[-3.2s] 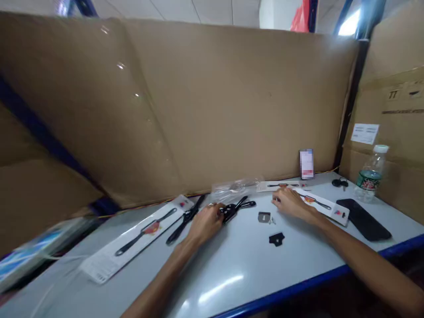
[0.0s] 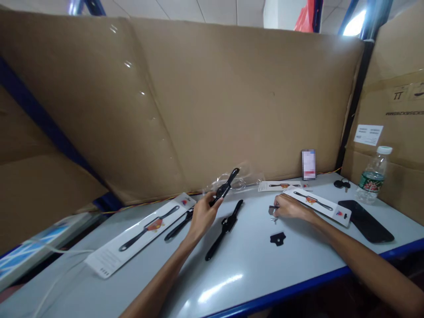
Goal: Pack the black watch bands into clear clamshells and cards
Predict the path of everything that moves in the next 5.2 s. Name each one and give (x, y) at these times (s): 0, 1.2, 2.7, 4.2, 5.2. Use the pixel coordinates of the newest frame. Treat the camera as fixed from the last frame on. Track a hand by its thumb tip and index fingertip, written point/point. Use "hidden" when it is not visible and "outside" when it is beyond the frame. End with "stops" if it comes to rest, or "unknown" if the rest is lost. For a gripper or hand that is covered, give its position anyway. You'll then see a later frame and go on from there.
black watch-shaped band: (223, 190) (248, 212) (255, 219) stops
small square metal plate: (272, 210) (258, 212) (254, 215) hidden hidden
left hand: (223, 197)/(221, 196) (250, 212)/(246, 219) (256, 214)/(254, 224) (258, 217)/(251, 227) (259, 219)/(253, 227)
right hand: (276, 216)/(276, 210) (257, 209)/(267, 214) (256, 213)/(261, 217) (275, 220)/(273, 222) (273, 219)/(268, 220)

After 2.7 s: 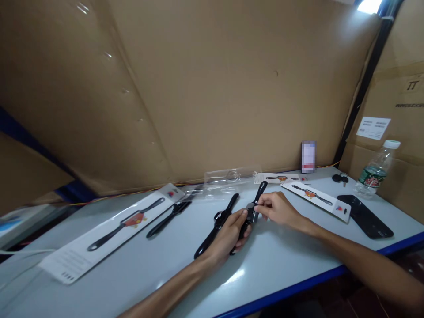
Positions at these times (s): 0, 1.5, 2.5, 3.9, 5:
black watch-shaped band: (252, 214) (252, 212) (254, 213) (252, 211) (253, 223)
small silver screws: hidden hidden (268, 210) (263, 220) (251, 217)
left hand: (254, 209)/(252, 220) (256, 212)/(248, 223) (257, 214)/(250, 223) (255, 212)/(247, 223) (260, 219)/(255, 227)
right hand: (254, 208)/(259, 213) (273, 215)/(271, 217) (272, 215)/(266, 215) (265, 223)/(263, 223) (252, 214)/(255, 220)

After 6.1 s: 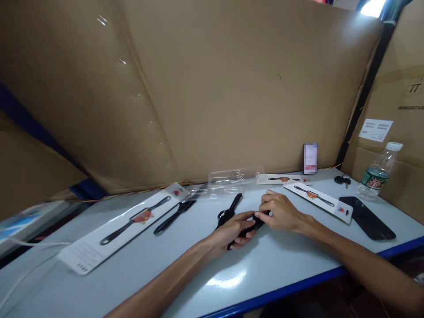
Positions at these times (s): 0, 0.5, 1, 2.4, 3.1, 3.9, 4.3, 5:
black watch-shaped band: (256, 221) (257, 220) (257, 222) (258, 223) (258, 225) (263, 222) (272, 213) (273, 202)
left hand: (258, 222)/(260, 220) (257, 222)/(260, 220) (258, 224)/(261, 222) (260, 225)/(261, 224) (261, 226)/(265, 222) (263, 221)/(267, 218) (252, 213)/(254, 201) (147, 214)/(135, 212)
right hand: (256, 213)/(262, 220) (255, 211)/(261, 217) (254, 214)/(261, 221) (254, 213)/(261, 219) (256, 220)/(262, 218) (272, 228)/(262, 219) (280, 223)/(276, 213) (280, 209)/(275, 202)

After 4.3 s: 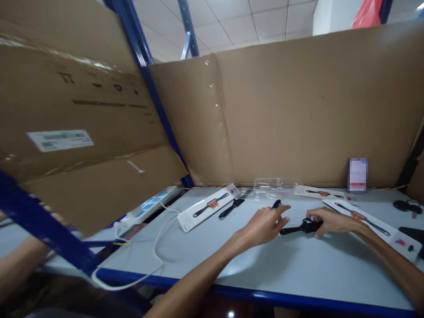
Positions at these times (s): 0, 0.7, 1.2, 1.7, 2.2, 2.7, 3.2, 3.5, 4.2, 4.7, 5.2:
black watch-shaped band: (309, 225) (310, 215) (310, 214) (308, 215) (312, 215) (307, 191) (296, 205) (302, 197) (315, 187) (307, 217) (298, 213)
clear plastic clamshell: (244, 193) (244, 193) (244, 193) (244, 193) (238, 183) (289, 199) (297, 223) (301, 216) (295, 225) (301, 233) (298, 226)
left hand: (290, 218)/(292, 209) (215, 203)/(209, 200) (223, 199)/(221, 189) (258, 197)/(263, 186) (250, 191)/(254, 179) (284, 187)/(287, 186) (288, 199)/(293, 196) (289, 196)/(293, 194) (286, 194)/(294, 197) (301, 205)/(312, 216) (301, 213)/(298, 209)
right hand: (317, 237)/(313, 227) (317, 223)/(312, 215) (316, 223)/(310, 213) (315, 225)/(311, 214) (318, 226)/(322, 221) (309, 200)/(305, 195) (297, 220)/(291, 204) (307, 208)/(306, 196) (330, 181)/(330, 185) (310, 196)/(314, 199) (348, 204)/(350, 201)

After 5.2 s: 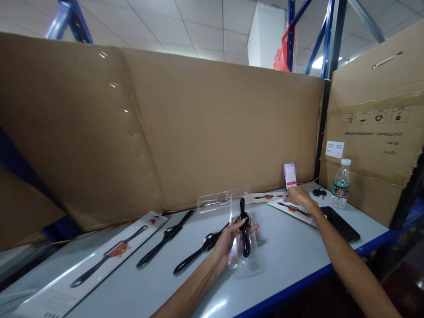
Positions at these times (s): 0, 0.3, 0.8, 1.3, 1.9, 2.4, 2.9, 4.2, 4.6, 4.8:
black watch-shaped band: (244, 223) (244, 221) (244, 222) (255, 228) (256, 229) (256, 196) (249, 197) (245, 221) (243, 225) (242, 220)
clear plastic clamshell: (244, 235) (245, 233) (244, 234) (252, 244) (251, 247) (244, 227) (242, 226) (245, 233) (241, 236) (242, 232)
white printed packaging card: (293, 210) (294, 210) (290, 213) (283, 218) stops
left hand: (248, 221)/(245, 218) (249, 221)/(244, 218) (248, 220)/(245, 218) (260, 232)/(257, 219) (261, 236)/(260, 226) (231, 207)/(240, 204) (230, 210)/(238, 206) (238, 211)/(247, 217) (243, 214)/(249, 214) (245, 222)/(244, 211)
right hand: (285, 201)/(287, 198) (287, 218)/(288, 209) (276, 207)/(279, 204) (255, 200)/(262, 206) (257, 201)/(260, 202) (271, 185)/(269, 187) (263, 190)/(267, 191) (237, 234)/(246, 228) (241, 226)/(252, 236) (264, 193)/(268, 202)

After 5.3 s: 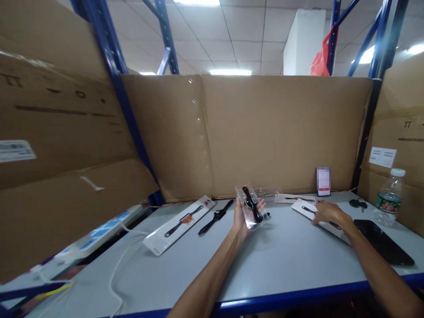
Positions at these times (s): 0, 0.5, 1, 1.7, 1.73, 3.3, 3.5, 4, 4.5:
black watch-shaped band: (252, 203) (274, 220) (273, 205) (254, 213) (252, 212) (244, 204) (241, 202) (241, 197) hidden
clear plastic clamshell: (250, 206) (272, 223) (270, 206) (254, 215) (252, 214) (242, 203) (240, 201) (242, 197) hidden
white printed packaging card: (320, 218) (321, 223) (321, 223) (321, 223) (321, 223) (265, 241) (263, 254) (259, 241) (249, 216)
left hand: (240, 197)/(252, 193) (276, 218)/(280, 214) (267, 207)/(274, 201) (247, 201)/(259, 202) (245, 201)/(257, 201) (237, 201)/(250, 196) (235, 201)/(247, 198) (236, 199)/(250, 196) (239, 199)/(256, 196)
right hand: (315, 223)/(318, 218) (300, 209)/(294, 187) (292, 208)/(288, 201) (267, 240)/(263, 223) (271, 234)/(267, 219) (260, 246)/(267, 236) (262, 235)/(267, 223) (275, 253)/(275, 269) (257, 234)/(256, 239)

